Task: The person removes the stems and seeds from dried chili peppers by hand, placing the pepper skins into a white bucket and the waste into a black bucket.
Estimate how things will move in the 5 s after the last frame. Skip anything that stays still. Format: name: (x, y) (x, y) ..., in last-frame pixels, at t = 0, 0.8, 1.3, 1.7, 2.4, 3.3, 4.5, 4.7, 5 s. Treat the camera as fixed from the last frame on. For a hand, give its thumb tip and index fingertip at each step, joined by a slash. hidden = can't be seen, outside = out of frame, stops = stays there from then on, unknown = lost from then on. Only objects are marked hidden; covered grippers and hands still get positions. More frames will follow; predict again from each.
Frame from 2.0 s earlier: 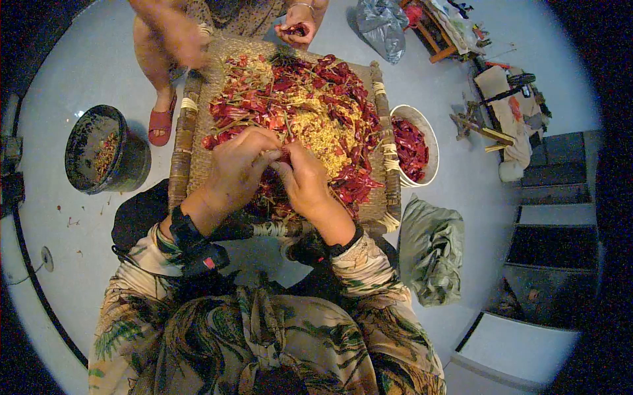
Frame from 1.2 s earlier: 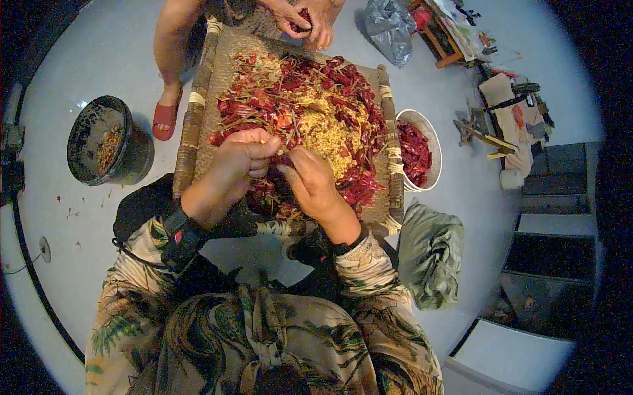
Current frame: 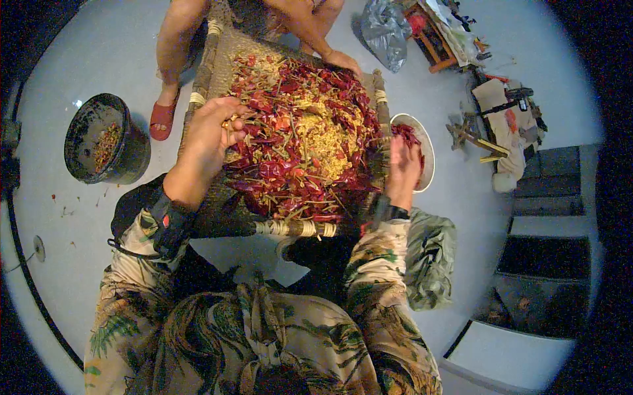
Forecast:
bunch of chili stems and cores: (231, 121) (250, 128) (277, 149) (278, 153) (247, 124) (267, 135) (266, 138) (268, 141) (264, 133)
dried red chili pepper pods: hidden (296, 137) (310, 140) (311, 142) hidden (302, 154) (289, 155) (286, 157) (285, 160)
left hand: (233, 103)/(238, 99) (254, 114)/(259, 117) (298, 154)/(293, 155) (293, 157)/(288, 159) (268, 128)/(265, 127) (287, 144)/(280, 140) (283, 137)/(280, 142) (283, 141)/(279, 149) (282, 141)/(277, 150)
right hand: (411, 143)/(403, 137) (292, 147)/(293, 150) (313, 147)/(309, 148) (305, 150)/(303, 141) (280, 174)/(286, 158) (301, 158)/(297, 154) (287, 166)/(290, 156) (287, 170)/(289, 156) (288, 174)/(289, 160)

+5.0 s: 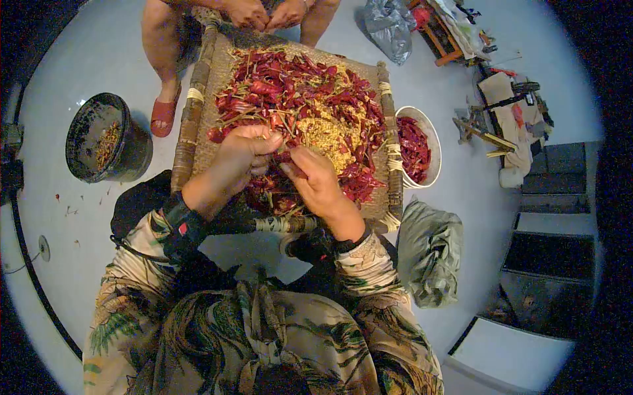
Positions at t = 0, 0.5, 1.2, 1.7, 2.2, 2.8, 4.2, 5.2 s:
bunch of chili stems and cores: (261, 128) (254, 113) (247, 125) (234, 121) (227, 122) (247, 136) (259, 147) hidden
dried red chili pepper pods: (283, 155) (303, 154) hidden hidden hidden hidden hidden hidden
left hand: (279, 136)/(274, 145) (247, 101)/(251, 107) (256, 105)/(260, 107) (235, 101)/(243, 99) (231, 102)/(237, 97) (258, 119)/(261, 116) (269, 133)/(273, 131) (281, 143)/(283, 140)
right hand: (286, 170)/(287, 155) (299, 164)/(300, 145) (454, 144)/(438, 143) (292, 134)/(289, 124) (307, 152)/(302, 142) (335, 146)/(332, 134) (298, 154)/(299, 143) (333, 143)/(332, 139)

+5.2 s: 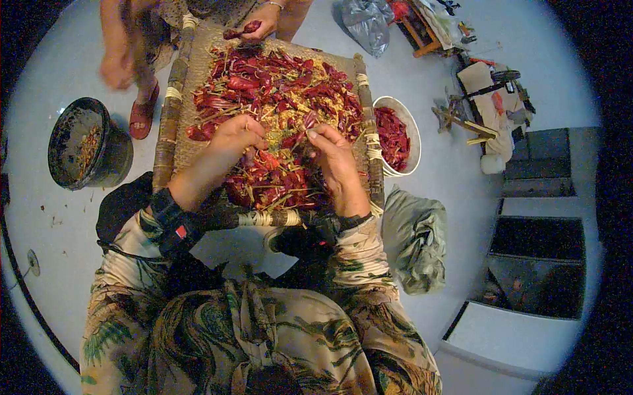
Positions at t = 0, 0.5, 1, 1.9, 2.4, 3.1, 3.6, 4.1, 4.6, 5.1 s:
dried red chili pepper pods: (310, 121) (293, 139) (292, 142) (272, 152) (238, 159) (199, 169) (245, 142) (283, 135) (275, 139) (281, 142)
left hand: (259, 136)/(262, 133) (268, 137)/(267, 142) (283, 154)/(278, 142) (240, 103)/(242, 111) (164, 78)/(172, 82) (58, 140)/(58, 138) (209, 155)/(208, 135) (283, 144)/(278, 129) (266, 137)/(265, 124) (272, 145)/(268, 138)
right hand: (311, 133)/(309, 130) (308, 133)/(306, 128) (304, 135)/(297, 126) (271, 156)/(272, 141) (234, 170)/(230, 156) (207, 177)/(195, 158) (254, 137)/(248, 134) (295, 138)/(288, 129) (277, 150)/(279, 133) (284, 148)/(289, 143)

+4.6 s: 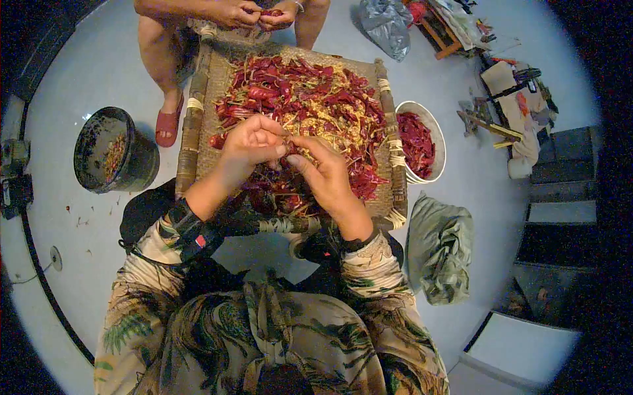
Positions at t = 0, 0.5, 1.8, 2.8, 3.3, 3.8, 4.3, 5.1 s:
dried red chili pepper pods: (291, 148) (296, 151) (291, 158) (290, 157) (291, 157) (297, 157) (307, 153) (298, 151)
left hand: (281, 146)/(280, 133) (287, 154)/(283, 147) (283, 163)/(279, 158) (282, 155)/(279, 158) (272, 142)/(274, 147) (282, 153)/(277, 151) (200, 112)/(198, 106) (164, 128)/(159, 122)
right hand: (293, 159)/(295, 142) (300, 157)/(305, 151) (297, 160)/(299, 155) (296, 161)/(298, 154) (295, 156)/(296, 149) (288, 161)/(288, 154) (298, 154)/(296, 148) (291, 153)/(291, 150)

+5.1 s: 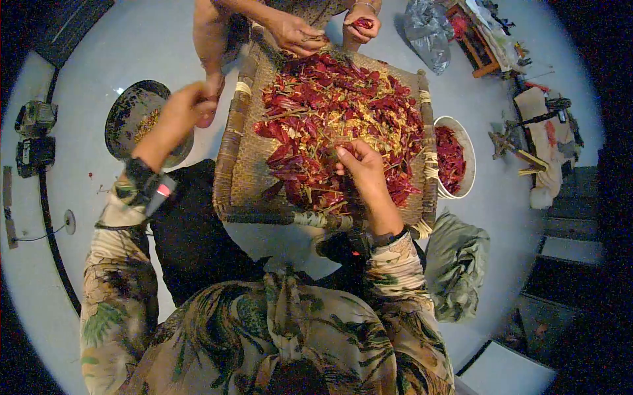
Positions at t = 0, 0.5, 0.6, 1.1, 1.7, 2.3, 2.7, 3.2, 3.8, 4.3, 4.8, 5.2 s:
dried red chili pepper pods: (345, 149) (346, 151) (351, 150) (349, 152) (360, 149) (353, 154) (349, 153) (355, 148) (351, 149) (350, 150) (339, 155) (330, 162)
left hand: (214, 105)/(209, 99) (256, 130)/(259, 124) (272, 133)/(274, 121) (328, 155)/(338, 138) (327, 151)/(322, 140) (327, 151)/(329, 149) (322, 149)/(325, 152) (328, 146)/(327, 148) (326, 149)/(324, 147) (323, 150)/(320, 147) (325, 150)/(323, 148) (322, 162)/(317, 159)
right hand: (338, 150)/(338, 147) (336, 154)/(336, 149) (340, 153)/(339, 149) (334, 157)/(336, 145) (344, 148)/(347, 141) (339, 154)/(338, 152) (335, 153)/(332, 150) (347, 149)/(343, 149) (338, 151)/(336, 150) (338, 149)/(335, 148) (331, 165)/(341, 133) (339, 172)/(333, 150)

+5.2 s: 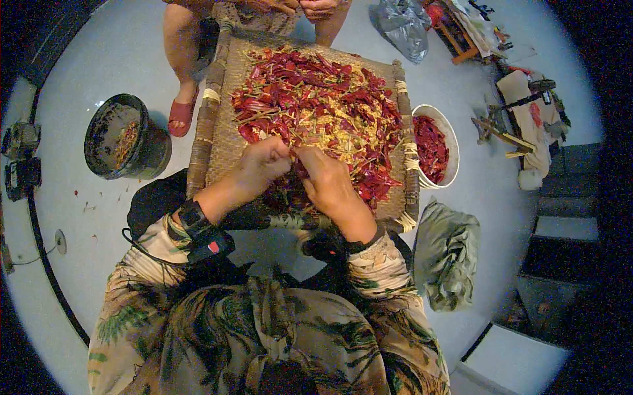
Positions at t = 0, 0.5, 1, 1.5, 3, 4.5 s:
dried red chili pepper pods: (298, 163) (302, 166) (339, 147) (338, 143) hidden hidden
dried red chili pepper: hidden hidden hidden hidden (288, 139) (301, 147)
left hand: (290, 163)/(285, 161) (283, 168)/(278, 160) (218, 117)/(218, 118) (118, 117)/(118, 109) (264, 126)/(260, 120) (297, 141)/(291, 141)
right hand: (309, 172)/(300, 151) (299, 169)/(297, 159) (325, 146)/(321, 144) (327, 139)/(322, 141) (345, 132)/(348, 118) (293, 155)/(300, 147)

